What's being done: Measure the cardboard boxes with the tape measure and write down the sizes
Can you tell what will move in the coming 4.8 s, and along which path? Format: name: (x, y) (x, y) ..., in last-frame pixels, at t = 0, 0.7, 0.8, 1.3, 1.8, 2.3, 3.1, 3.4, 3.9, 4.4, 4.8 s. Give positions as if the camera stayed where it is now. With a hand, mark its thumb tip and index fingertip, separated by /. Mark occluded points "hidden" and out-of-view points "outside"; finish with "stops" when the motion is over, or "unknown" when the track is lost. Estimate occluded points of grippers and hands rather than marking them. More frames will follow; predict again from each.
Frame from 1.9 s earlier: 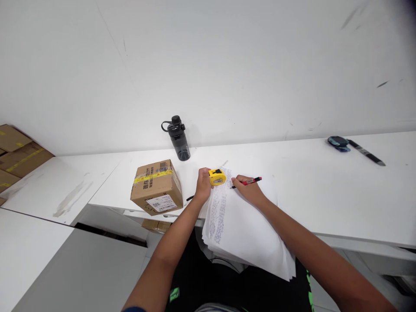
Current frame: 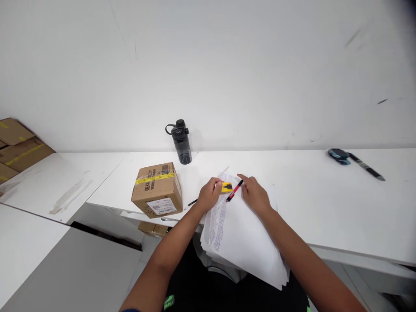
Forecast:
yellow tape measure: (226, 187) (229, 189) (229, 189) (223, 187) (222, 189) (225, 189) (176, 209) (185, 172) (182, 175) (151, 233) (161, 213)
red and black pen: (235, 191) (238, 205) stops
left hand: (219, 182)/(223, 183) (233, 197)/(233, 182) (233, 197)/(232, 181) (230, 197)/(226, 176) (228, 199)/(223, 177) (228, 196)/(221, 177) (133, 214)/(145, 228) (122, 186)/(120, 199) (135, 187)/(136, 199) (146, 161)/(141, 172) (157, 163)/(150, 171)
right hand: (244, 186)/(239, 177) (232, 190)/(230, 191) (232, 190)/(231, 192) (229, 193)/(229, 191) (224, 197)/(223, 189) (235, 186)/(228, 181) (185, 218)/(183, 196) (187, 179)/(189, 167) (184, 182)/(187, 170) (133, 249)/(129, 231) (141, 226)/(149, 204)

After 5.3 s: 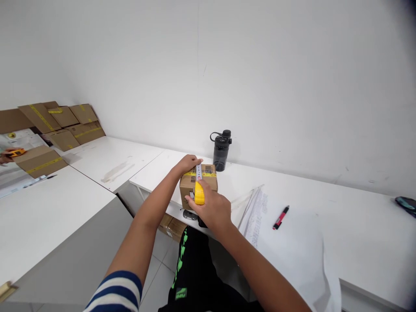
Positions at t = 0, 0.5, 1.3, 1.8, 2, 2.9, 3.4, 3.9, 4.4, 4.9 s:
yellow tape measure: (200, 193) (200, 195) (209, 193) (219, 196) (218, 195) (222, 193) (221, 195) (219, 191) (223, 196) (208, 177)
small cardboard box with yellow tape and white label: (198, 185) (198, 185) (198, 185) (198, 185) (198, 185) (198, 185) (198, 185) (197, 186) (183, 183) (184, 188)
left hand: (205, 161)/(195, 166) (205, 162)/(194, 166) (205, 162)/(196, 167) (202, 163)/(194, 168) (203, 162)/(195, 168) (204, 161)/(196, 168) (204, 161)/(196, 168) (197, 152)/(195, 168) (163, 160)/(168, 169) (160, 170)/(168, 175)
right hand: (189, 196)/(198, 182) (192, 195)/(201, 181) (201, 197)/(208, 183) (208, 194)/(216, 188) (210, 195)/(212, 186) (216, 197)/(212, 183) (216, 199)/(212, 184) (217, 195)/(213, 183) (223, 201)/(216, 191) (211, 181)/(199, 175)

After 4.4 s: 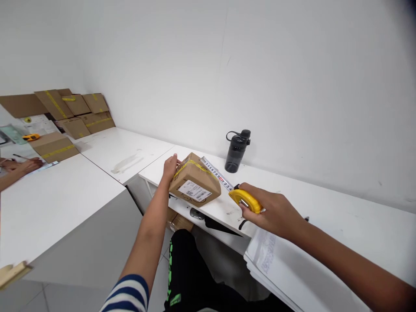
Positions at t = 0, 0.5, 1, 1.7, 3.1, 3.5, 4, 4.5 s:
yellow tape measure: (246, 200) (226, 177) (226, 173) (225, 175) (300, 233) (283, 193) (283, 197) (284, 198)
red and black pen: (306, 219) (306, 219) (306, 219) (306, 219) (306, 219) (296, 211) (318, 219) (312, 218)
left hand: (176, 154)/(180, 164) (173, 166)/(180, 170) (182, 171)/(181, 172) (182, 172)/(180, 173) (297, 237)/(292, 226) (286, 196)/(283, 186) (283, 201)/(281, 190) (286, 203)/(283, 192)
right hand: (245, 205)/(237, 194) (229, 182)/(216, 175) (227, 178)/(217, 170) (229, 182)/(217, 173) (334, 246)/(316, 223) (321, 221)/(309, 214) (302, 203)/(290, 210) (288, 206)/(293, 219)

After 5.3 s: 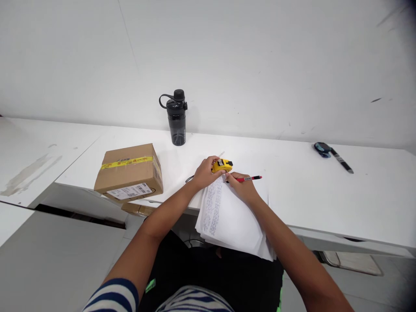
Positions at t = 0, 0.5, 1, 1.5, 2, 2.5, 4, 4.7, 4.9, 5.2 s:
yellow tape measure: (222, 166) (222, 165) (223, 165) (222, 165) (223, 168) (220, 163) (209, 162) (182, 197) (154, 221) (148, 237)
red and black pen: (245, 179) (245, 180) (246, 179) (246, 178) (248, 179) (243, 172) (232, 178) stops
left hand: (224, 171)/(219, 159) (224, 171)/(219, 159) (224, 171)/(220, 159) (224, 171)/(220, 160) (225, 172)/(221, 161) (221, 170)/(221, 159) (212, 162)/(206, 157) (173, 215)/(170, 190) (136, 241)/(147, 221) (121, 249)/(125, 253)
right hand: (226, 174)/(229, 184) (226, 174)/(227, 183) (227, 174)/(228, 183) (229, 174)/(230, 183) (231, 171)/(230, 181) (234, 163)/(228, 173) (243, 165)/(244, 158) (176, 211)/(185, 184) (155, 228)/(158, 202) (155, 246)/(150, 222)

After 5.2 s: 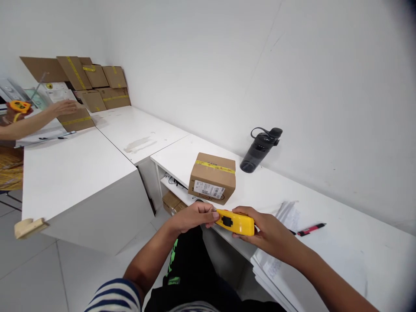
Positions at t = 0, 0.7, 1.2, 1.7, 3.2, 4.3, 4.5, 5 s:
yellow tape measure: (235, 223) (251, 169) (228, 194) (210, 185) (260, 169) (295, 188) (294, 190) (266, 178)
small cardboard box with yellow tape and white label: (213, 178) (213, 178) (213, 178) (213, 178) (207, 174) (224, 177) stops
left hand: (220, 217)/(211, 223) (202, 161)/(194, 170) (205, 143)/(201, 150) (221, 156)/(216, 162) (195, 172)/(192, 166) (209, 151)/(200, 155) (208, 157)/(202, 161) (215, 163)/(213, 170)
right hand: (235, 234)/(232, 213) (247, 175)/(254, 160) (223, 200)/(232, 183) (204, 184)/(212, 172) (256, 177)/(267, 163) (301, 199)/(297, 175) (301, 199)/(294, 177) (273, 186)/(270, 164)

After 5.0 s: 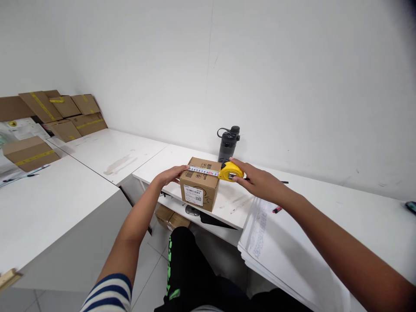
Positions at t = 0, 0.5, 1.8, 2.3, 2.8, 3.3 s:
yellow tape measure: (231, 172) (234, 178) (260, 191) stops
red and black pen: (278, 209) (278, 209) (307, 206) (298, 207) stops
left hand: (188, 168)/(190, 175) (179, 165)/(171, 175) (266, 189)/(256, 187) (269, 194)/(256, 187) stops
right hand: (235, 177)/(230, 159) (231, 187)/(234, 173) (291, 195)/(285, 196) (277, 197)/(278, 209) stops

